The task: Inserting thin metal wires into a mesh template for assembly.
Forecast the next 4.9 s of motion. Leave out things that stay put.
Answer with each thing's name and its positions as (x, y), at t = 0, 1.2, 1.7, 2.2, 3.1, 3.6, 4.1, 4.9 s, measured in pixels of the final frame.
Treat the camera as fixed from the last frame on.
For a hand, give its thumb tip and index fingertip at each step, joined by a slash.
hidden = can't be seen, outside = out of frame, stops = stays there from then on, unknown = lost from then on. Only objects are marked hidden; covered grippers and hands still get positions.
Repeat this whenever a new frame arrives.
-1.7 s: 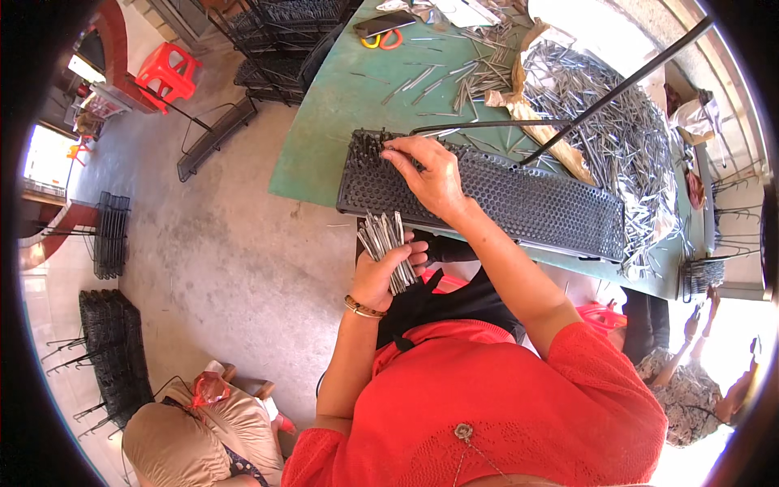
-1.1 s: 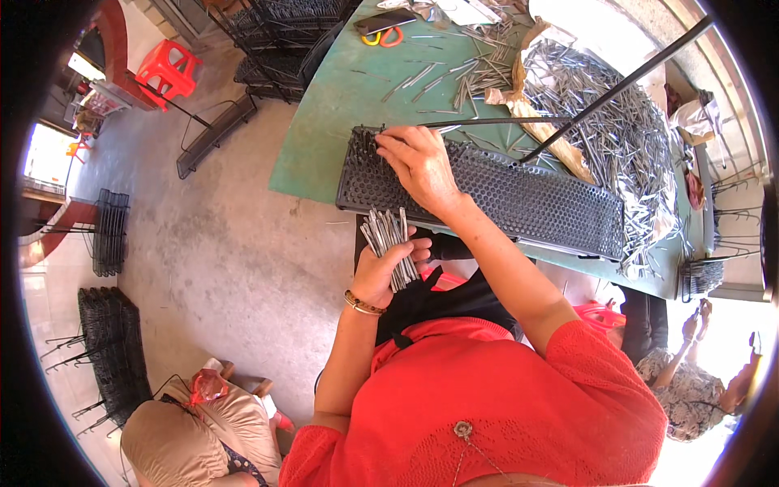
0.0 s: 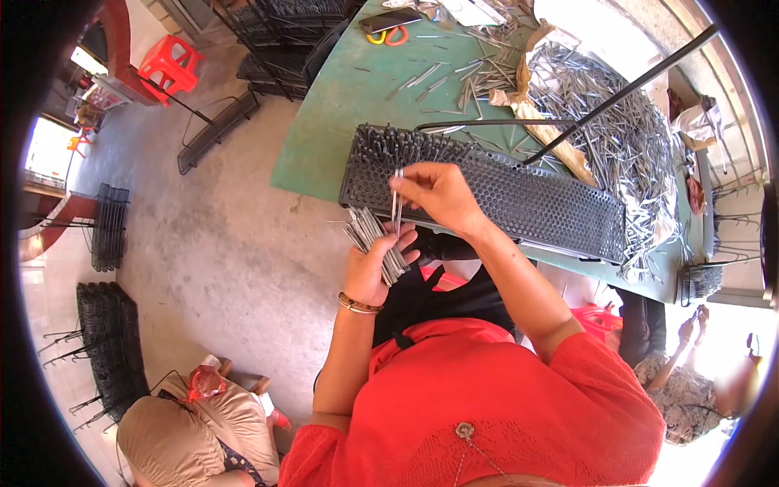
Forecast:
right hand: (394, 184)/(395, 183) (364, 158)/(363, 147) (387, 199)/(390, 199) (377, 142)/(382, 129) (374, 150)/(374, 137) (376, 151)/(375, 135) (370, 166)/(365, 150) (398, 174)/(399, 176)

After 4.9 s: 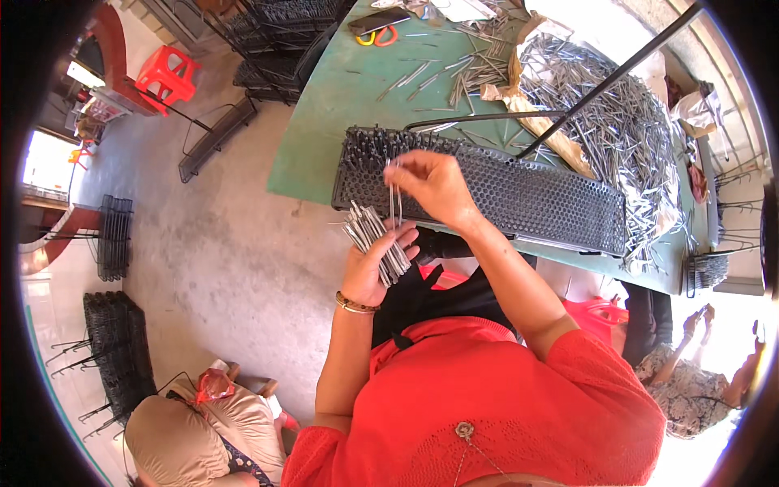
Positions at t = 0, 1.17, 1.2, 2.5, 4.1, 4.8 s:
bundle of thin metal wires: (377, 241) (383, 247) (382, 247) (348, 246) (365, 251) (372, 251)
left hand: (392, 235)/(397, 218) (400, 246)/(403, 229) (400, 246)/(403, 229) (356, 231)/(360, 224) (379, 245)/(386, 239) (386, 245)/(395, 238)
right hand: (388, 175)/(389, 176) (374, 157)/(376, 142) (374, 158)/(374, 142) (363, 164)/(360, 162) (339, 149)/(340, 138) (341, 168)/(333, 155)

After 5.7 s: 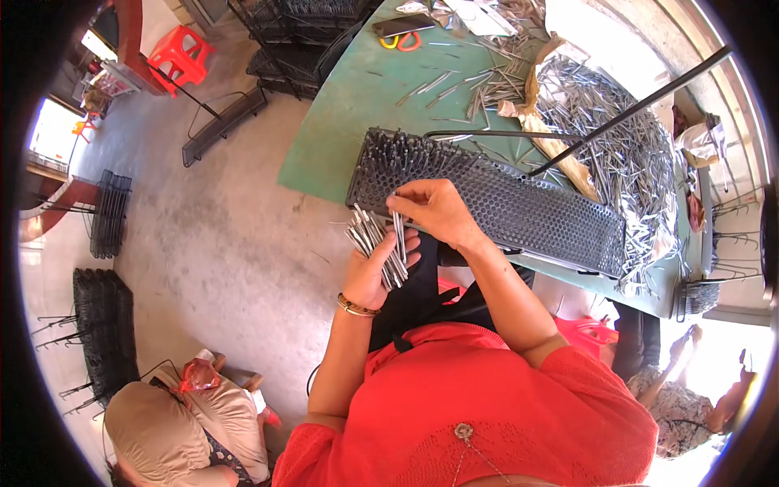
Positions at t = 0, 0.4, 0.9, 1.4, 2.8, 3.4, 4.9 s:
bundle of thin metal wires: (376, 245) (375, 248) (379, 252) (382, 253) (391, 251) (395, 244) (412, 251)
few thin metal wires: (399, 231) (397, 214) (389, 164) (387, 165) hidden hidden hidden
left hand: (391, 235)/(400, 225) (391, 238)/(393, 232) (392, 241)/(399, 232) (396, 242)/(403, 234) (403, 245)/(414, 231) (410, 235)/(417, 227) (428, 245)/(434, 243)
right hand: (392, 201)/(395, 201) (394, 191)/(395, 189) (393, 148)/(396, 139) (390, 154)/(391, 143) (391, 190)/(392, 177) (404, 211)/(406, 206) (422, 154)/(429, 143)

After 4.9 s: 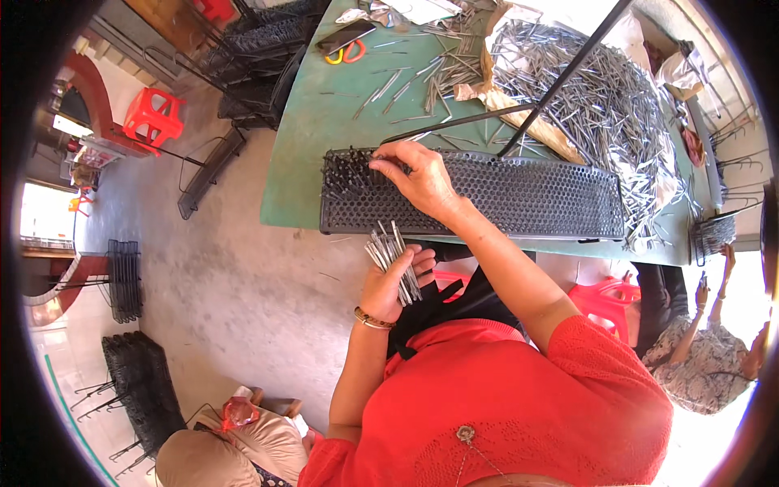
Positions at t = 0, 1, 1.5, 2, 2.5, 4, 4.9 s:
few thin metal wires: hidden hidden (399, 221) (387, 172) hidden hidden hidden
right hand: (376, 166)/(380, 153) (382, 196)/(386, 186) (392, 203)/(396, 206) (386, 158)/(392, 150) (381, 178)/(380, 166) (368, 207)/(367, 173) (394, 152)/(392, 140)

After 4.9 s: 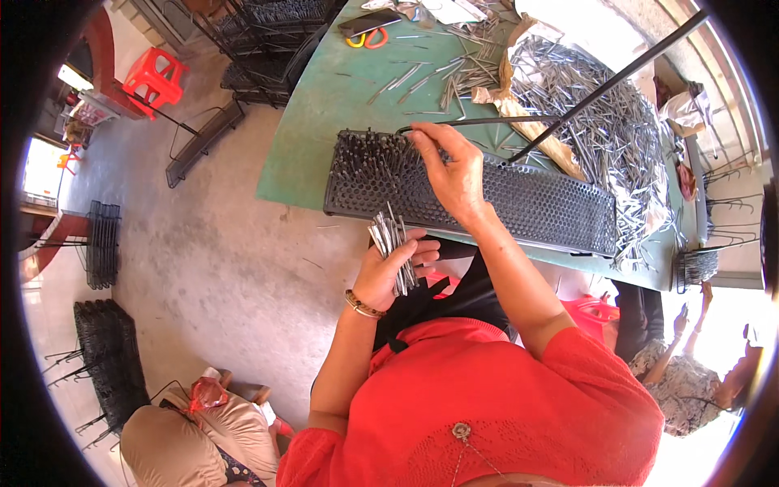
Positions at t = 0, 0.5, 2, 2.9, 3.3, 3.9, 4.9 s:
bundle of thin metal wires: (394, 251) (390, 249) (395, 249) (391, 248) (389, 253) (392, 259) (411, 260)
left hand: (412, 242)/(421, 232) (403, 237)/(411, 230) (406, 239)/(416, 231) (404, 239)/(414, 232) (402, 243)/(410, 236) (406, 249)/(412, 239) (430, 253)/(438, 241)
right hand: (417, 140)/(417, 128) (407, 151)/(403, 137) (411, 147)/(415, 139) (400, 166)/(400, 156) (388, 160)/(391, 152) (398, 177)/(404, 164) (421, 231)/(417, 230)

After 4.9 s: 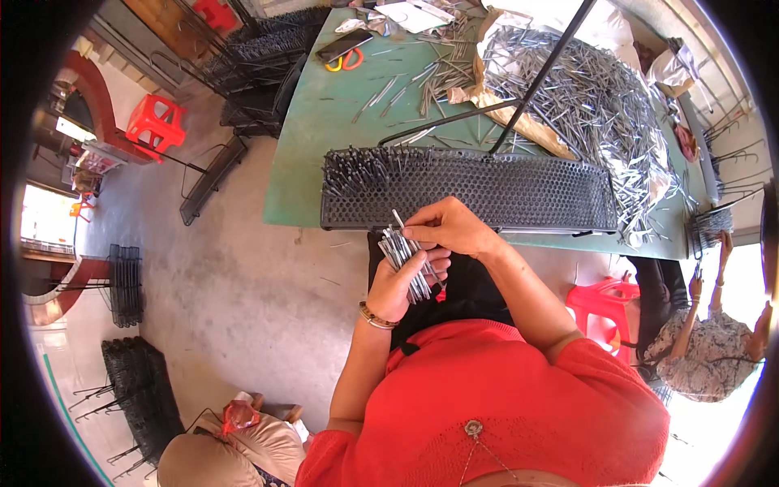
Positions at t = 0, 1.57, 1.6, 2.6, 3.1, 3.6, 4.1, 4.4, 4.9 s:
bundle of thin metal wires: (405, 262) (399, 251) (399, 251) (406, 251) (403, 255) (405, 258) (373, 244) (363, 164) (370, 146)
left hand: (421, 253)/(430, 241) (413, 244)/(422, 237) (412, 244)/(421, 236) (418, 245)/(426, 236) (415, 248)/(424, 240) (417, 251)/(426, 244) (387, 234)/(391, 234) (377, 167)/(369, 164) (377, 157)/(366, 156)
right hand: (409, 233)/(408, 234) (392, 160)/(387, 136) (391, 161)/(386, 138) (400, 175)/(396, 169) (397, 173)/(395, 167) (396, 164)/(395, 163) (437, 236)/(429, 229) (443, 237)/(441, 211) (423, 231)/(416, 210)

